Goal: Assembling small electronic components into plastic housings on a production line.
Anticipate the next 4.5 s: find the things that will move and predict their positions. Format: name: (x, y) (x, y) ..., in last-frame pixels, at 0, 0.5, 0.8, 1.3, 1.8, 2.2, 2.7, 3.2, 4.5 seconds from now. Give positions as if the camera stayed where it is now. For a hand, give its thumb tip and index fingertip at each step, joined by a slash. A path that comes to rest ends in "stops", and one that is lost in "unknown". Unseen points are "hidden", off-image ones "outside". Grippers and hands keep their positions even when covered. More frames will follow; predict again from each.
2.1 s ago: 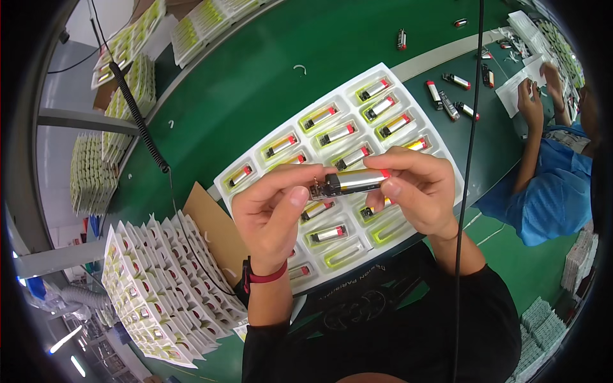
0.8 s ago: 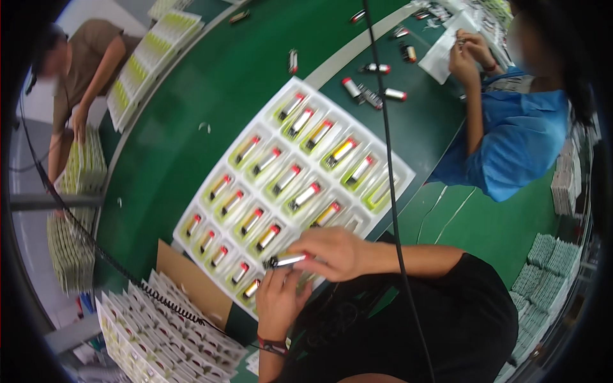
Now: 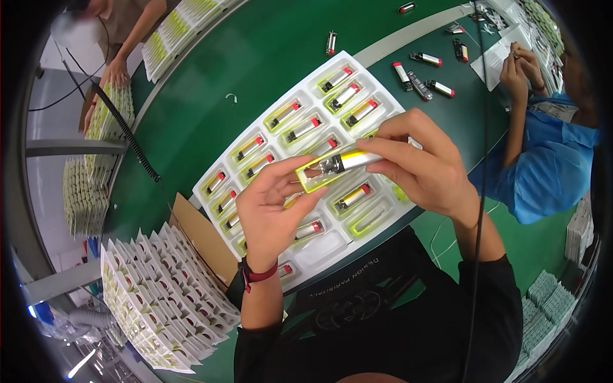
silver battery module with red cap: (347, 161) (326, 174) (320, 173) (316, 174) (305, 161) (302, 152) (298, 160) (293, 165) (292, 153)
yellow-green plastic housing: (330, 169) (323, 175) (316, 176) (313, 176) (300, 161) (299, 153) (290, 166) (280, 166) (280, 158)
left hand: (321, 190)/(306, 153) (321, 196)/(308, 159) (313, 195)/(299, 164) (310, 196)/(294, 164) (305, 192)/(277, 169) (308, 183)/(278, 162) (303, 192)/(279, 175) (280, 190)/(262, 169) (285, 172)/(267, 150)
right hand: (373, 170)/(362, 143) (352, 178)/(337, 158) (344, 177)/(332, 159) (341, 177)/(328, 162) (324, 161)/(333, 139) (313, 153)/(317, 125) (307, 167)/(313, 142) (299, 175)/(302, 152) (305, 154)/(304, 132)

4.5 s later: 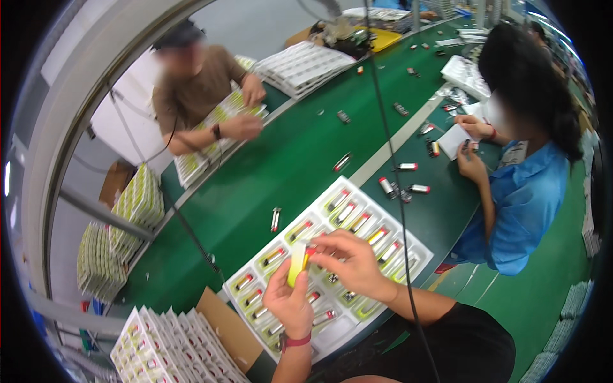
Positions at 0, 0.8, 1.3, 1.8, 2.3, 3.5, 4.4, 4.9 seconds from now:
silver battery module with red cap: (306, 259) (303, 258) (309, 274) (318, 273) (308, 274) (291, 274) (313, 279) hidden
yellow-green plastic housing: (298, 263) (296, 260) (305, 276) (302, 276) (299, 276) (288, 277) (301, 282) (316, 298)
left hand: (302, 273)/(288, 258) (301, 270)/(288, 255) (310, 292)/(296, 265) (311, 290)/(296, 264) (301, 290)/(286, 266) (297, 292)/(275, 279) (303, 294)/(292, 275) (309, 303)/(309, 294)
right hand: (316, 259)/(314, 245) (314, 265)/(307, 245) (323, 276)/(311, 260) (324, 276)/(316, 262) (325, 274)/(312, 266) (301, 276)/(303, 258) (314, 284)/(310, 267) (321, 303)/(326, 292)

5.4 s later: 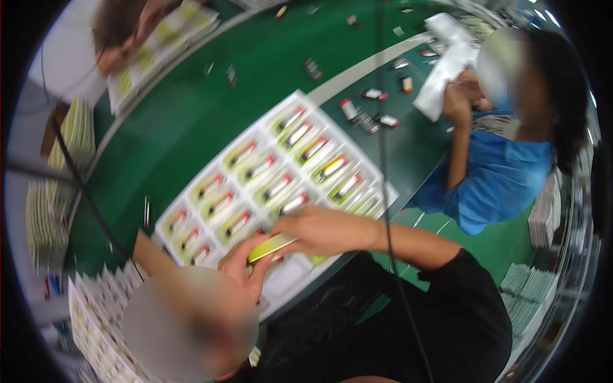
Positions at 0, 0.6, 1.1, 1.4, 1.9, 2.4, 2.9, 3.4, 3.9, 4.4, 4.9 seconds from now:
yellow-green plastic housing: (271, 247) (297, 270) (282, 282) (285, 278) stops
silver battery module with red cap: (147, 212) (147, 212) (143, 212) (149, 201) (204, 234) (227, 238) (333, 203) (301, 237) (263, 188) (267, 229) (259, 226)
yellow-green plastic housing: (323, 254) (323, 254) (323, 254) (323, 254) (323, 254) (323, 254) (323, 254) (313, 260) (295, 242) (262, 233) (257, 229)
left hand: (266, 252)/(263, 237) (168, 242)/(157, 230) (145, 214)/(137, 210) (149, 210)/(136, 190) (200, 249)/(171, 224) (221, 253)/(206, 242) (301, 245)/(293, 237) (309, 263)/(304, 248) (281, 256)/(287, 240) (265, 247)/(248, 218) (264, 242)/(247, 221)
right hand: (284, 255)/(285, 238) (311, 267)/(297, 254) (285, 269)/(271, 261) (217, 239)/(209, 207) (226, 241)/(207, 217) (254, 238)/(236, 221) (339, 220)/(334, 206) (311, 243)/(305, 226) (278, 202)/(270, 195) (299, 229)/(280, 209) (282, 226)/(266, 203)

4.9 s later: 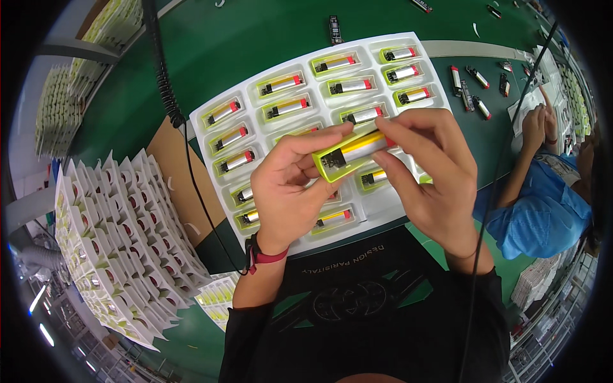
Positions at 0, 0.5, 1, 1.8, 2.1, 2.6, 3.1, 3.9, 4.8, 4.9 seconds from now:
silver battery module with red cap: (356, 150) (335, 139) (334, 131) hidden hidden hidden (385, 212) (385, 207) stops
yellow-green plastic housing: (349, 153) (326, 139) (324, 131) (333, 157) (328, 178) (349, 185) (383, 211) stops
silver battery module with red cap: (334, 30) (334, 30) (334, 30) (334, 30) (334, 30) (334, 30) (334, 30) (334, 127) (323, 158) (323, 159)
left hand: (342, 171)/(336, 138) (328, 164)/(298, 138) (324, 153)/(298, 129) (322, 174)/(321, 137) (321, 179)/(326, 158) (330, 186)/(343, 168) (256, 59)/(238, 51) (331, 145)/(314, 100) (303, 167)/(305, 143) (300, 163)/(302, 142)
right hand: (378, 161)/(382, 125) (355, 150)/(375, 118) (343, 134)/(368, 126) (345, 164)/(358, 137) (342, 186)/(354, 170) (354, 189)/(358, 175) (398, 213)/(398, 199) (350, 153)/(357, 102) (352, 177)/(344, 146) (349, 177)/(341, 147)

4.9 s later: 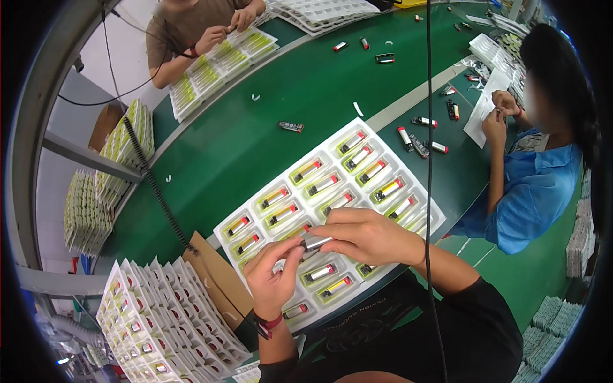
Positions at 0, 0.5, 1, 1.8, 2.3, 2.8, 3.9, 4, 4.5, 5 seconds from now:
silver battery module with red cap: (316, 244) (318, 245) (322, 242) (425, 203) (362, 188) (339, 236) (327, 224) (319, 223) (308, 216) (301, 205)
yellow-green plastic housing: (420, 221) (420, 221) (420, 221) (401, 238) (387, 249) (325, 237) (319, 229) (314, 227) (307, 220) (299, 209)
left hand: (296, 251)/(293, 237) (297, 252)/(288, 236) (319, 252)/(299, 225) (409, 235)/(409, 221) (377, 257)/(385, 232) (325, 259)/(305, 226) (319, 253)/(297, 225) (317, 249)/(292, 226) (321, 242)/(292, 224) (307, 227)/(291, 208)
right hand: (327, 252)/(316, 234) (329, 254)/(316, 234) (348, 254)/(331, 228) (438, 209)/(435, 193) (385, 191)/(375, 176) (352, 244)/(335, 225) (331, 232)/(319, 207) (325, 229)/(322, 199) (318, 218)/(315, 197) (306, 208)/(312, 191)

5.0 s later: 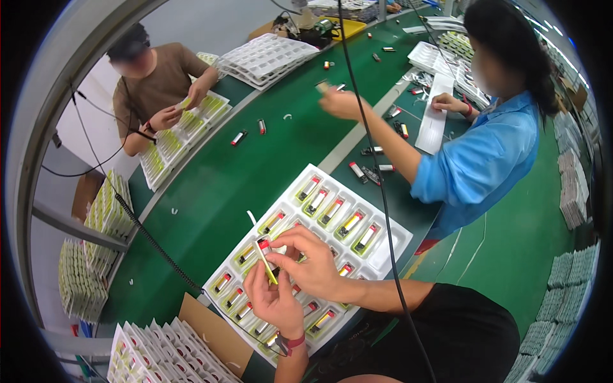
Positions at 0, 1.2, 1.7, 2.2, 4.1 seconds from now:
silver battery module with red cap: (269, 259) hidden hidden (387, 252) (387, 252)
yellow-green plastic housing: (267, 262) (299, 282) (333, 306) (386, 254) (386, 254)
white plastic compartment tray: (305, 263) (305, 263) (305, 263) (305, 274) (177, 321)
left hand: (277, 277)/(259, 262) (289, 292)/(286, 280) (314, 319)/(311, 301) (236, 343)/(237, 341) unknown
right hand: (271, 260)/(273, 246) (305, 287)/(303, 276) (343, 295)/(333, 287) (386, 227)/(378, 213) (219, 184)/(209, 177)

